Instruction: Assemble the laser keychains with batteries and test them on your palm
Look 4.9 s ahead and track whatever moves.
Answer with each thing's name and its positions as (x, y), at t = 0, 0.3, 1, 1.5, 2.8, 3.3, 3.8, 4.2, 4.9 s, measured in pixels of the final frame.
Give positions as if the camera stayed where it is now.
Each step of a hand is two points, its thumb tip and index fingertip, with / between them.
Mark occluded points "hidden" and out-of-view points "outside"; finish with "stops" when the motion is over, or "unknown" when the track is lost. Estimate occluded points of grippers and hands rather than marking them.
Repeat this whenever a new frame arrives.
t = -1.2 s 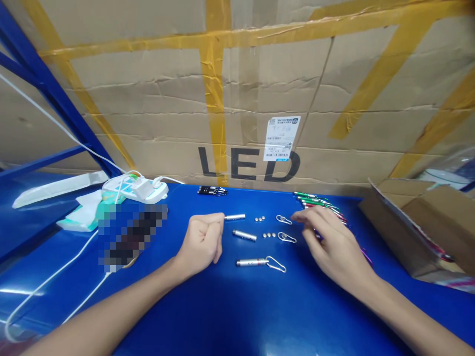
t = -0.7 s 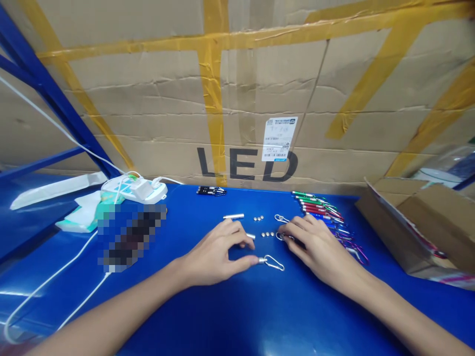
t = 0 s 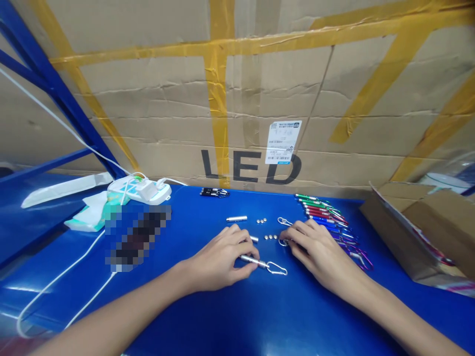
left hand: (256, 264)/(257, 263) (251, 260)/(259, 262) (247, 256)/(258, 261) (246, 253)/(256, 258) (241, 241)/(245, 255) (243, 241)/(247, 254) (242, 239)/(249, 249) (242, 238)/(250, 247) (242, 237)/(250, 245)

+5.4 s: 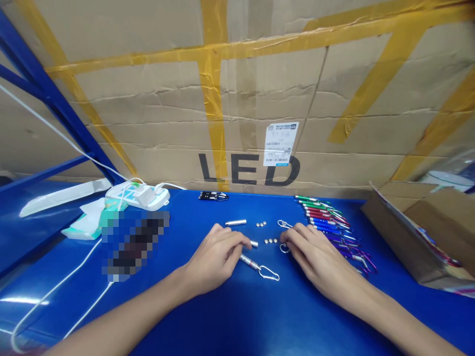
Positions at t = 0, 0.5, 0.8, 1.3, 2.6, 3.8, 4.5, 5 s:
silver laser keychain with carabiner: (250, 262) (250, 262) (250, 262) (250, 262) (250, 262) (250, 268) (246, 268) (251, 288)
left hand: (241, 243)/(249, 250) (246, 242)/(251, 243) (247, 242)/(251, 243) (249, 245)/(251, 244) (254, 250)/(252, 250) (256, 268)/(252, 262) (255, 260)/(254, 252) (256, 275)/(262, 269)

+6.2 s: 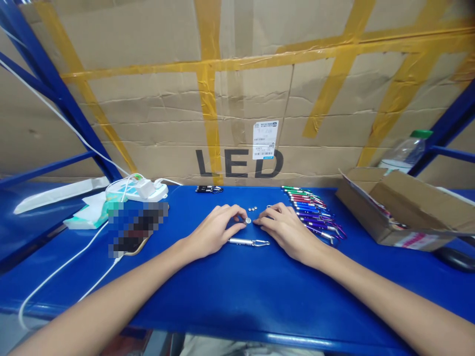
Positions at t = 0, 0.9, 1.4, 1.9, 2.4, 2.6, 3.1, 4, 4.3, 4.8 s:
silver laser pointer body: (243, 220) (247, 224) stops
left hand: (245, 223)/(246, 221) (250, 229)/(251, 225) (251, 233)/(254, 226) (252, 232)/(255, 227) (248, 224)/(251, 220) (248, 226)/(253, 220) (249, 226)/(254, 222) (252, 232)/(255, 224) (251, 231)/(254, 226) (249, 227)/(255, 222)
right hand: (260, 227)/(251, 226) (260, 228)/(262, 230) (258, 234)/(256, 230) (257, 236)/(257, 234) (269, 222)/(265, 224) (267, 225)/(263, 229) (267, 226)/(267, 233) (264, 230)/(258, 231) (263, 230)/(258, 229) (266, 224)/(260, 222)

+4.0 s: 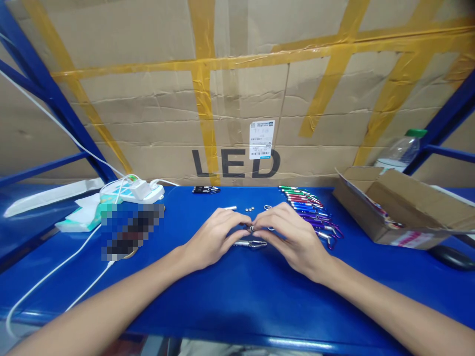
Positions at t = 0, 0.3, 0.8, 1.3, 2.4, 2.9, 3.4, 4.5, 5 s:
silver laser pointer body: (246, 226) (247, 227) (246, 224) (248, 224) (247, 222) (240, 223) (240, 228) (237, 218) (239, 222)
silver carabiner clip: (273, 227) (273, 227) (273, 227) (273, 227) (273, 227) (273, 227) hidden (274, 227) (264, 222)
small round silver piece: hidden hidden (260, 222) (258, 222) (264, 215) (255, 222) (251, 228) (247, 218) (250, 221)
left hand: (248, 233)/(251, 225) (248, 232)/(251, 227) (245, 229)/(251, 223) (247, 230)/(250, 225) (246, 228)/(250, 222) (248, 223)/(252, 225) (253, 223)/(247, 239) (243, 219)/(245, 221) (247, 223)/(246, 224)
right hand: (260, 231)/(254, 232) (259, 231)/(254, 230) (263, 225)/(258, 223) (262, 222)/(259, 222) (267, 215)/(265, 219) (262, 222)/(255, 216) (265, 238)/(250, 237) (276, 226)/(276, 230) (266, 219)/(265, 224)

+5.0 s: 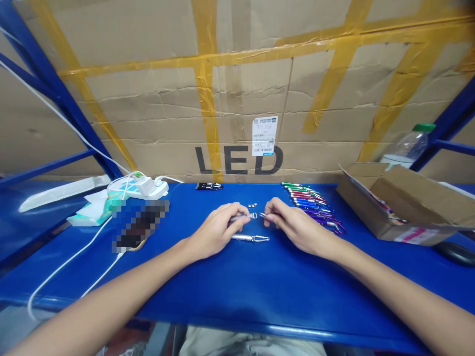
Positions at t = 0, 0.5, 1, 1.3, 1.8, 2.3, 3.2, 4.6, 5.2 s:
silver laser pointer body: (242, 218) (242, 219) (245, 221) (244, 220) (237, 213) (240, 229) (247, 235) stops
silver laser pointer body: (235, 203) (235, 203) (235, 203) (235, 203) (235, 203) (235, 203) (237, 206) (249, 216) (247, 219)
silver carabiner clip: (266, 217) (261, 219) (261, 220) (260, 218) (259, 213) (255, 231) (257, 234) stops
small silver button battery: (250, 206) (250, 206) (250, 206) (250, 206) (250, 206) (250, 206) (255, 215) (260, 216) (255, 216)
left hand: (249, 218)/(249, 219) (251, 223)/(251, 220) (252, 226)/(253, 222) (251, 224)/(252, 221) (247, 214)/(248, 212) (255, 233)/(254, 232) (240, 210)/(245, 207) (249, 222)/(250, 217) (251, 225)/(248, 219)
right hand: (268, 214)/(267, 219) (258, 225)/(257, 221) (262, 225)/(253, 226) (261, 225)/(254, 227) (265, 221)/(254, 221) (270, 215)/(254, 206) (259, 219)/(255, 219) (259, 220)/(259, 218) (261, 220)/(253, 219)

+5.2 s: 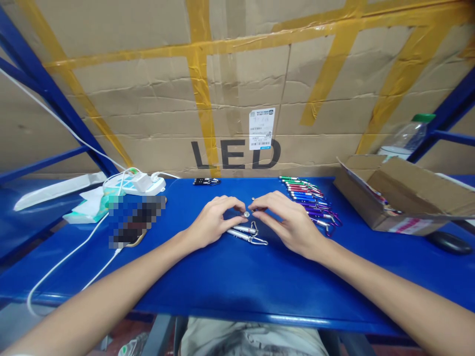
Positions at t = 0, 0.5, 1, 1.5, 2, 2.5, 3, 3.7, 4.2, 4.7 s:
small round silver piece: (253, 199) (253, 199) (253, 199) (253, 199) (253, 199) (253, 199) (253, 199) (257, 210) (251, 213) hidden
left hand: (248, 219)/(245, 213) (252, 221)/(248, 216) (252, 220)/(248, 214) (249, 219)/(248, 215) (245, 213)/(247, 210) (249, 218)/(249, 213) (248, 217)/(248, 212) (247, 215)/(247, 209) stops
right hand: (258, 214)/(250, 213) (254, 221)/(248, 221) (256, 222)/(246, 219) (257, 220)/(248, 216) (263, 214)/(257, 215) (258, 215)/(253, 216) (264, 202)/(253, 192) (260, 217)/(260, 222) (262, 206)/(248, 201) (259, 211)/(256, 214)

